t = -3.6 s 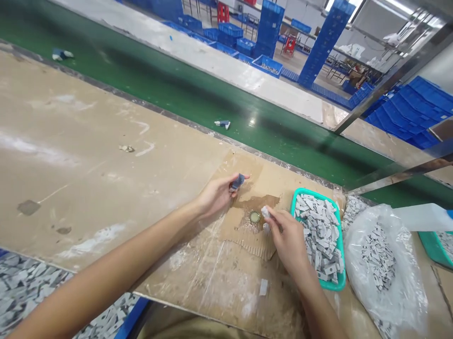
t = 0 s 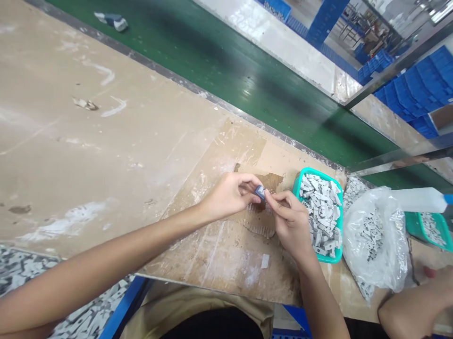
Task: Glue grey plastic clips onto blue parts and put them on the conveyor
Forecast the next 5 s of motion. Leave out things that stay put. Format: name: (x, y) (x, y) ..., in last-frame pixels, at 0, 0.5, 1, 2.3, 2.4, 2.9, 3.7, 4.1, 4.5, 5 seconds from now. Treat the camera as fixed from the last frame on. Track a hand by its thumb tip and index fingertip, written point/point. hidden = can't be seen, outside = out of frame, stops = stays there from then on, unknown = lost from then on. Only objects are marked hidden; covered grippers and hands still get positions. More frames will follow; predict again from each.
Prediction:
blue plastic part: (260, 193) hidden hidden (269, 121) (261, 105) (246, 86) (206, 33) stops
grey plastic clip: (262, 190) (252, 171) (249, 161) hidden hidden hidden hidden hidden hidden hidden
grey plastic clip: hidden hidden hidden hidden hidden hidden hidden hidden (265, 193) (256, 195)
left hand: (259, 201)/(264, 195) (247, 181)/(253, 169) (246, 171)/(255, 155) (244, 127)/(230, 116) (246, 114)/(235, 105) (234, 111)/(234, 96) (244, 118)/(248, 117) (249, 117)/(250, 119) stops
right hand: (275, 206)/(260, 192) (297, 201)/(297, 184) (343, 194)/(336, 182) (305, 198)/(296, 189) (302, 199)/(295, 188) (301, 200)/(295, 189) (313, 194)/(309, 185) (314, 196)/(309, 188) (269, 203)/(266, 192) (262, 206)/(255, 197)

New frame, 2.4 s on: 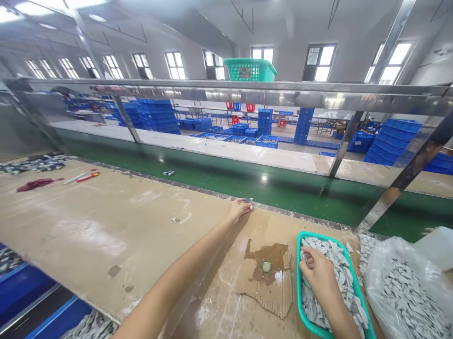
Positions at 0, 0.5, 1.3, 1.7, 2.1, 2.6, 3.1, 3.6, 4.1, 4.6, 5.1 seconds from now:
blue plastic part: (248, 202) (245, 194) (229, 185) stops
blue plastic part: hidden hidden (385, 222) (385, 222) (385, 222) (385, 222) (385, 222) (385, 222) (385, 222) (385, 222) (323, 212)
left hand: (253, 202)/(247, 199) (248, 202)/(247, 194) (254, 204)/(257, 203) (256, 203)/(258, 204) (256, 203)/(258, 204) (257, 202)/(259, 202) (255, 203)/(258, 202) (255, 203)/(258, 203) (258, 202)/(260, 202) (272, 203)/(275, 199) (330, 213)/(323, 210)
right hand: (307, 261)/(300, 251) (306, 261)/(300, 253) (312, 253)/(311, 246) (307, 251)/(305, 246) (273, 265)/(270, 256) (271, 271)/(264, 262) (270, 271)/(262, 263) (270, 272)/(261, 262) (271, 267)/(264, 253) (272, 264)/(266, 259) (274, 268)/(268, 259)

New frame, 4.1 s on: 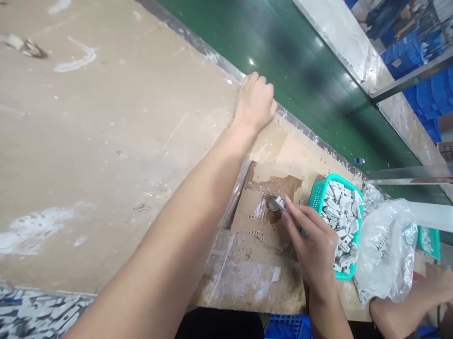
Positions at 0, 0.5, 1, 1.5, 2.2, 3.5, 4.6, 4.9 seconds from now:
blue plastic part: (359, 161) (359, 161) (325, 143) (278, 98) (272, 192) (277, 199) (275, 178) (264, 149)
grey plastic clip: (280, 202) (283, 202) (280, 198) (285, 204) (318, 218) (298, 206) (286, 169) (270, 140)
left hand: (275, 99)/(277, 100) (301, 113)/(305, 106) (360, 159)/(351, 151) (309, 113)/(310, 101) (298, 230)/(298, 210) (301, 226)/(303, 214) (283, 173)/(290, 159) (269, 145)/(266, 138)
right hand: (288, 217)/(284, 199) (290, 214)/(281, 202) (286, 212)/(279, 199) (292, 213)/(284, 199) (322, 230)/(328, 222) (314, 229)/(302, 215) (339, 215)/(333, 210) (322, 223)/(314, 222)

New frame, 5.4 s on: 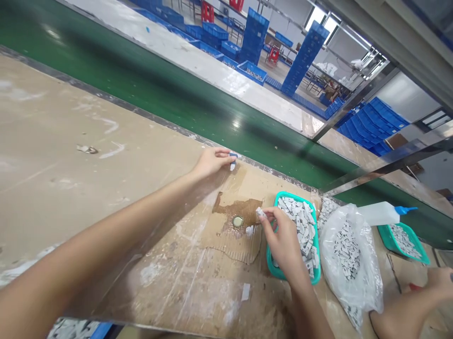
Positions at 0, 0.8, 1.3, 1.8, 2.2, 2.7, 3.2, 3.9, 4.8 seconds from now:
blue plastic part: (233, 159) (166, 118) stops
blue plastic part: hidden (317, 180) (317, 180) (317, 180) (317, 180) (317, 180) (317, 180) (286, 162) (222, 175)
grey plastic clip: (260, 213) (241, 216) (241, 219) (234, 220) (232, 221) (232, 220) (234, 218) (239, 216) (241, 219)
left hand: (238, 159)/(232, 154) (208, 149)/(217, 145) (210, 150)/(219, 146) (209, 149)/(218, 147) (208, 149)/(217, 149) (208, 149)/(218, 149) (213, 151)/(223, 149) (291, 165)/(285, 158) (223, 177)/(222, 165)
right hand: (263, 216)/(259, 217) (243, 222)/(241, 215) (243, 224)/(243, 219) (237, 229)/(234, 223) (237, 230)/(231, 222) (238, 230)/(232, 222) (239, 227)/(233, 218) (241, 226)/(237, 216) (244, 226)/(237, 222)

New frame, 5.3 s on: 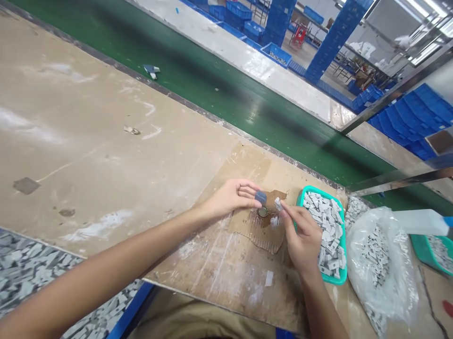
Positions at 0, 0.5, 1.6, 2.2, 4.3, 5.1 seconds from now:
blue plastic part: (260, 198) (266, 213) (266, 215) (258, 209) (245, 122) (245, 122)
grey plastic clip: (278, 202) (269, 209) (267, 209) (271, 203) hidden hidden
left hand: (263, 207)/(263, 191) (267, 224)/(267, 210) (269, 225)/(267, 208) (269, 211)/(270, 196) (315, 149)/(317, 143) unknown
right hand: (285, 213)/(279, 202) (281, 220)/(271, 210) (283, 221)/(267, 212) (285, 217)/(281, 200) (307, 224)/(301, 219) (310, 216)/(311, 205)

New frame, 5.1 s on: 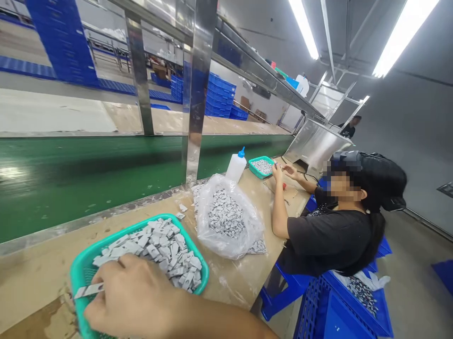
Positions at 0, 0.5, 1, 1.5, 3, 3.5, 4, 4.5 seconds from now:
grey plastic clip: (89, 290) outside outside outside hidden hidden outside hidden
right hand: (101, 299)/(98, 281) outside outside outside unknown

